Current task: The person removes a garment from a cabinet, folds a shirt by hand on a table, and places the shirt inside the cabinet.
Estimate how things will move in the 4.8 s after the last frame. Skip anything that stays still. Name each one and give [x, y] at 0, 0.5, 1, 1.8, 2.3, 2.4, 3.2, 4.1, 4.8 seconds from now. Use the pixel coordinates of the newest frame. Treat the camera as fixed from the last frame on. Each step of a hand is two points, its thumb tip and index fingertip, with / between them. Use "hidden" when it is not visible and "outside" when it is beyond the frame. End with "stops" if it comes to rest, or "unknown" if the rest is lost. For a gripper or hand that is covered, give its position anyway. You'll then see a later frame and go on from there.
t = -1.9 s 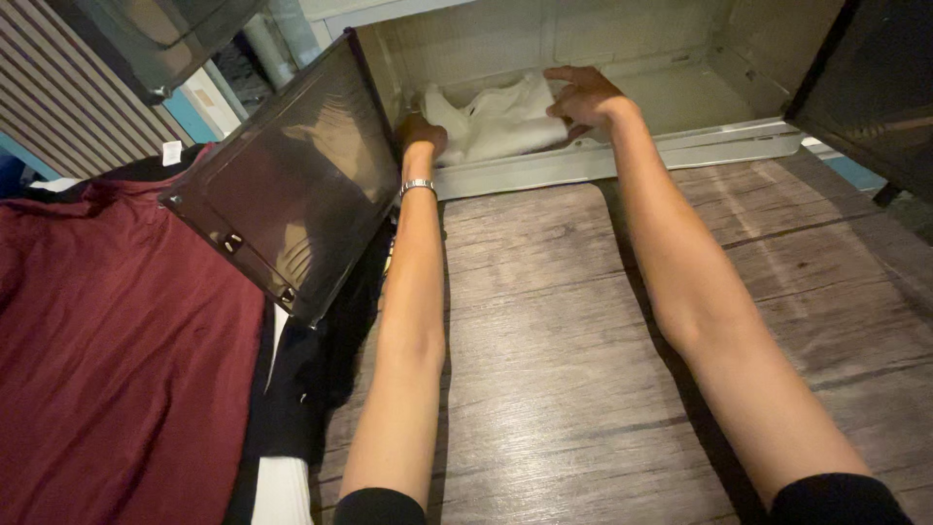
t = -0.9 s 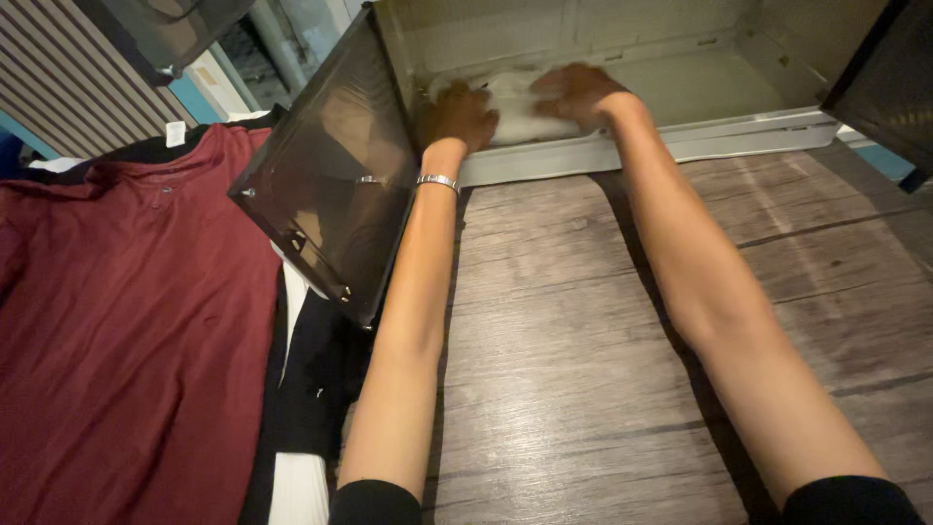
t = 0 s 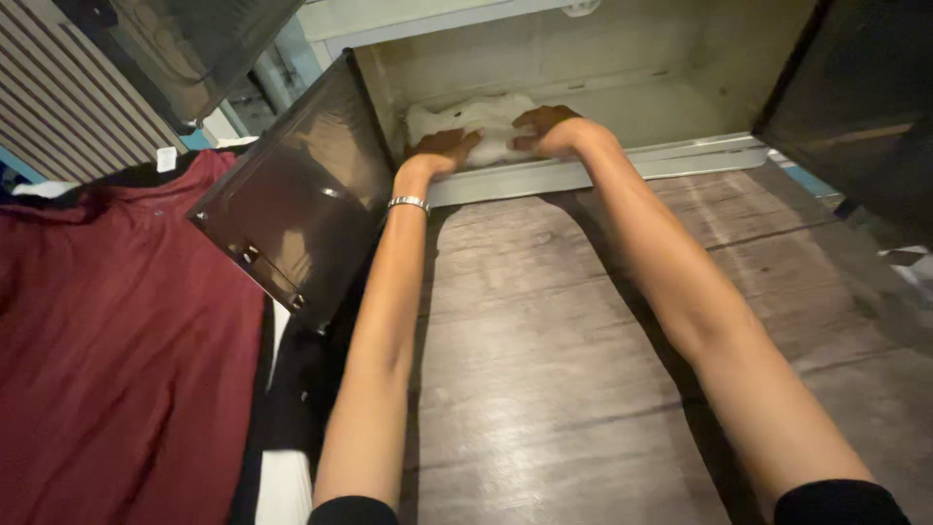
folded white garment: [484, 125] [441, 184] hidden hidden hidden hidden hidden hidden hidden
maroon short-sleeved shirt: [124, 350] [124, 350] [124, 350] [124, 350] [124, 350] [124, 350] outside hidden hidden
left hand: [481, 136]/[460, 132] [504, 319]/[477, 280] outside outside outside outside outside/[232, 522] outside outside
right hand: [514, 149]/[518, 125] [532, 318]/[520, 282] outside/[553, 514] outside outside outside [361, 483]/[350, 435] outside outside

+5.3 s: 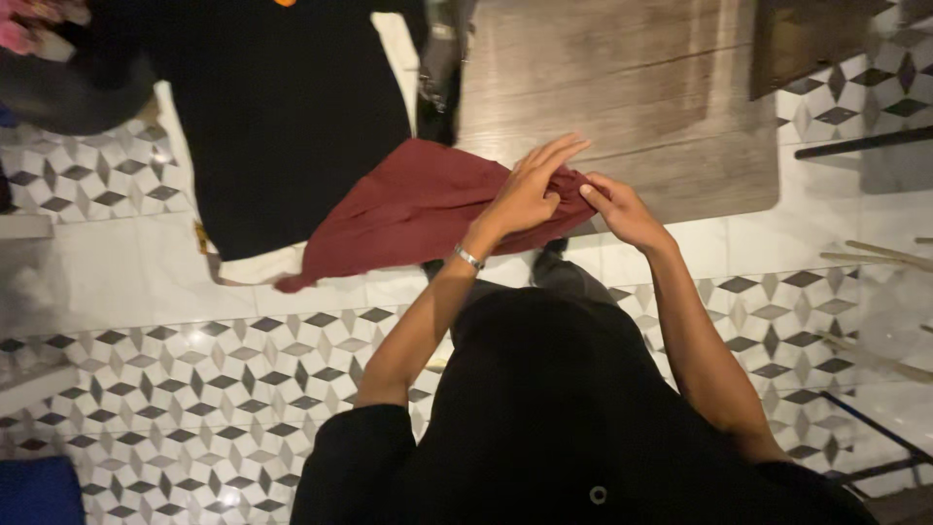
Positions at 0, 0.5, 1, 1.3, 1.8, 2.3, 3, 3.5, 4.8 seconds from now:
maroon short-sleeved shirt: [434, 204] [534, 226] [599, 203] [601, 192] [618, 184] [623, 188] [618, 193] [604, 149] [581, 170]
left hand: [546, 193]/[585, 144] [623, 179]/[651, 146] [548, 176]/[570, 155] [514, 159]/[509, 155] [526, 128]/[521, 127] [518, 163]/[506, 153] [508, 130]/[507, 137] [482, 70]/[476, 70] [443, 147]/[435, 149]
right hand: [582, 191]/[570, 186] [662, 168]/[646, 153] [661, 120]/[646, 110] [679, 118]/[668, 113] [724, 114]/[732, 115] [747, 126]/[755, 123] [773, 170]/[784, 158] [737, 56]/[752, 45] [623, 151]/[649, 96]

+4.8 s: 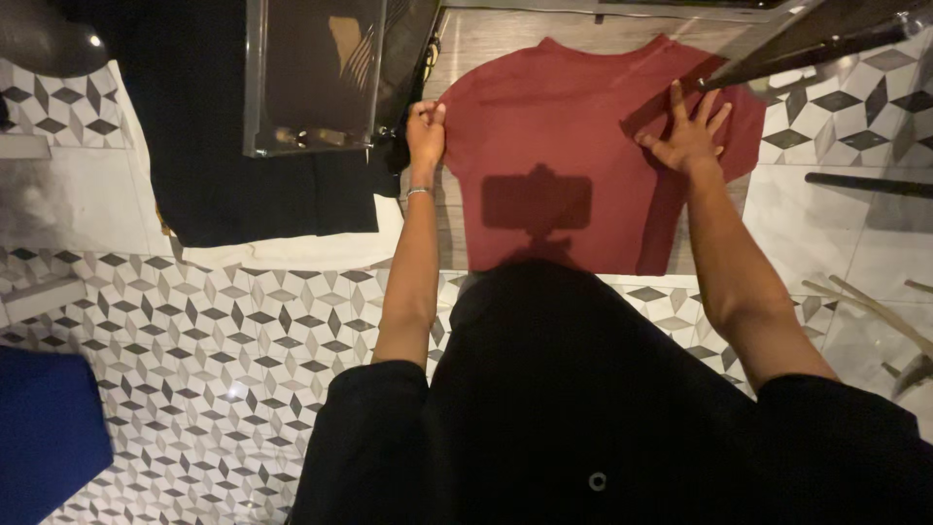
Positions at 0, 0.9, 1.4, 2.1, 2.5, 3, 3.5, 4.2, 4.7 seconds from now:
maroon short-sleeved shirt: [583, 157] [589, 150] [582, 143] [584, 153] [588, 150] [590, 143] [595, 136] [602, 142] [610, 140]
left hand: [440, 105]/[431, 106] [437, 134]/[406, 118] [439, 151]/[429, 149] [456, 133]/[426, 131] [449, 121]/[437, 126] [438, 87]/[435, 78] [462, 90]/[462, 76] [467, 84]/[459, 79] [480, 77]/[466, 82]
right hand: [634, 142]/[675, 83] [508, 184]/[504, 152] [493, 207]/[486, 173] [488, 207]/[483, 164] [467, 198]/[451, 170] [460, 151]/[452, 140] [453, 129]/[480, 112] [492, 131]/[481, 129] [499, 130]/[503, 125]

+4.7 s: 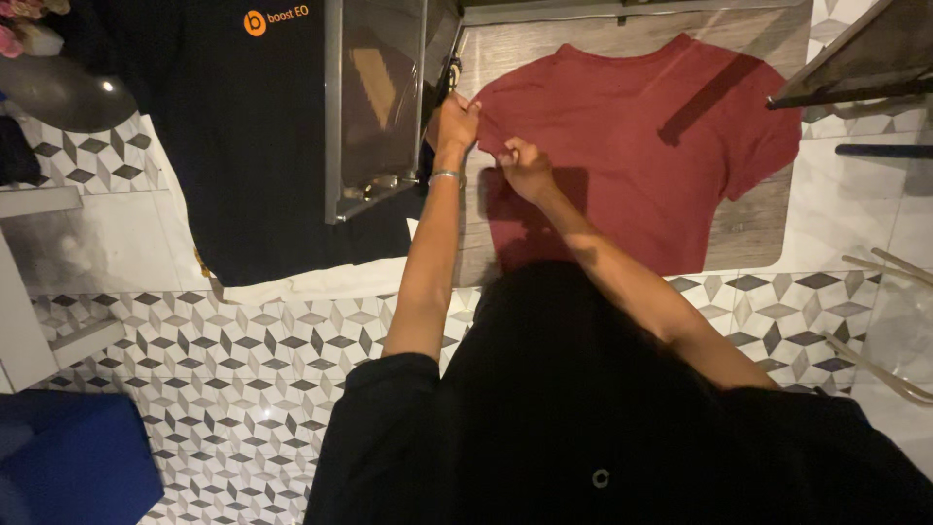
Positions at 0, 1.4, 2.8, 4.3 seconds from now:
maroon short-sleeved shirt: [615, 153] [624, 157] [604, 169] [582, 180]
left hand: [480, 105]/[467, 111] [500, 101]/[491, 85] [556, 197]/[542, 151] [616, 204]/[603, 155]
right hand: [504, 154]/[507, 148] [534, 155]/[554, 155] [719, 175]/[753, 167] [720, 144]/[719, 152]

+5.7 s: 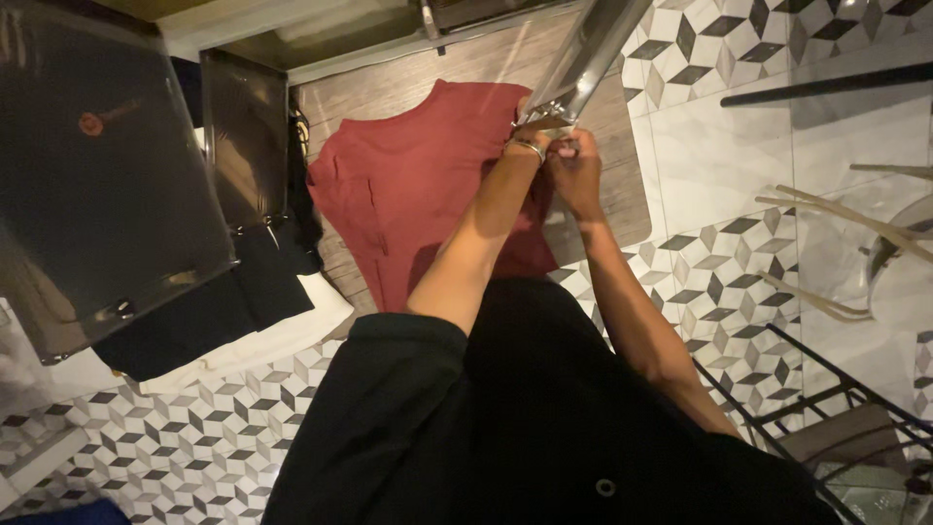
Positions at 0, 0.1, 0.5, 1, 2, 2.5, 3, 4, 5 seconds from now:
maroon short-sleeved shirt: [430, 190] [432, 189] [428, 191] [426, 199] [412, 200] [414, 202] [424, 206] [478, 214] [500, 202]
left hand: [562, 179]/[556, 160] [564, 177]/[557, 159] [572, 140]/[562, 129] [529, 88]/[537, 115] [474, 130]/[477, 98] [478, 155]/[465, 104] [483, 164]/[485, 141] [472, 196]/[439, 162] [382, 137]/[377, 128]
right hand: [553, 150]/[564, 134] [551, 154]/[560, 138] [535, 166]/[561, 145] [554, 169]/[560, 164] [475, 214]/[479, 180] [483, 232]/[481, 206] [515, 213]/[522, 200] [563, 156]/[570, 150] [563, 147]/[562, 137]

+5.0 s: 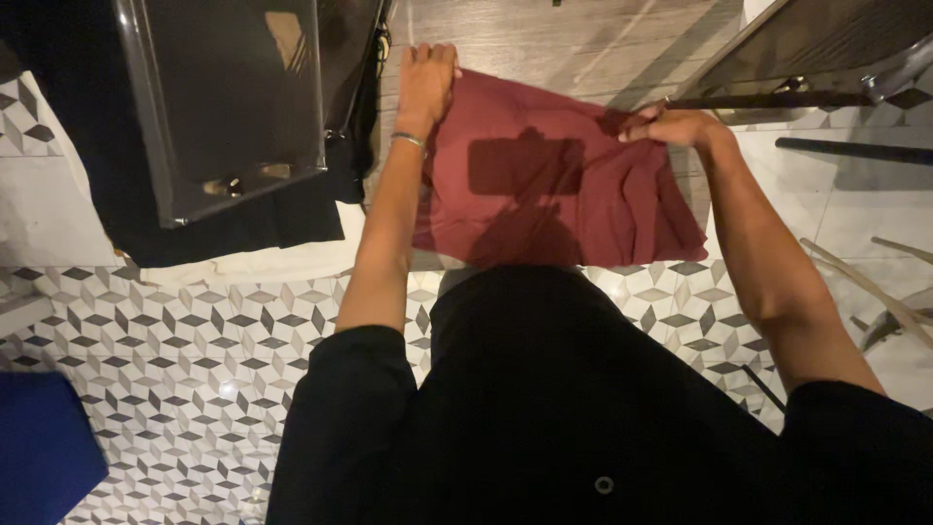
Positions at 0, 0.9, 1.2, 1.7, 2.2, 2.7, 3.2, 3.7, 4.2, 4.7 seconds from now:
maroon short-sleeved shirt: [547, 178] [543, 146] [548, 133] [544, 130] [553, 149] [553, 149] [548, 167] [547, 176] [552, 170] [545, 163]
left hand: [451, 73]/[450, 62] [394, 9]/[390, 15] [385, 35]/[388, 10] [397, 30]/[390, 25] [403, 129]/[403, 116] [444, 179]/[428, 148] [442, 224]/[399, 192] [392, 167]/[366, 139] [375, 138]/[375, 132] [428, 151]/[420, 131]
right hand: [626, 142]/[625, 133] [693, 47]/[708, 25] [721, 25]/[738, 2] [734, 26]/[749, 3] [746, 99]/[756, 67] [624, 163]/[675, 111] [606, 217]/[654, 183] [638, 211]/[689, 191] [589, 164]/[608, 115] [608, 161]/[628, 124]

